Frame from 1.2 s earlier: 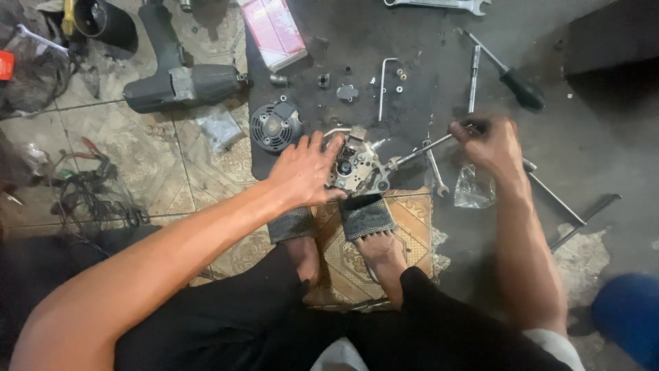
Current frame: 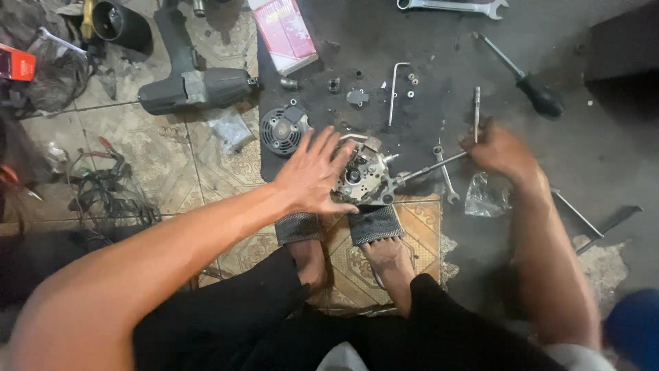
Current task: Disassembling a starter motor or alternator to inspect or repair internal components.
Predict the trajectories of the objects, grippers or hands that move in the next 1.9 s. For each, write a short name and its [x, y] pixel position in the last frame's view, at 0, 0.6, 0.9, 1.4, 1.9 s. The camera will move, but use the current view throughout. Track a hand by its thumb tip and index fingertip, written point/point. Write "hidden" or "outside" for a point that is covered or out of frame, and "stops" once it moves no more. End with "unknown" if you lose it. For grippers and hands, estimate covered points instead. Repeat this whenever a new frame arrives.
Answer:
silver alternator body: [362, 173] [361, 169] [362, 166] [358, 164] [344, 167]
T-handle socket wrench: [445, 162] [435, 165] [444, 160] [441, 147] [466, 114]
left hand: [356, 208]/[352, 138] [379, 169]/[362, 133] [380, 169]/[363, 130] [377, 172]/[357, 132] [292, 151]/[305, 142]
right hand: [466, 144]/[479, 135] [456, 147]/[460, 151] [459, 144]/[463, 152] [457, 128]/[466, 129] [482, 101]/[483, 97]

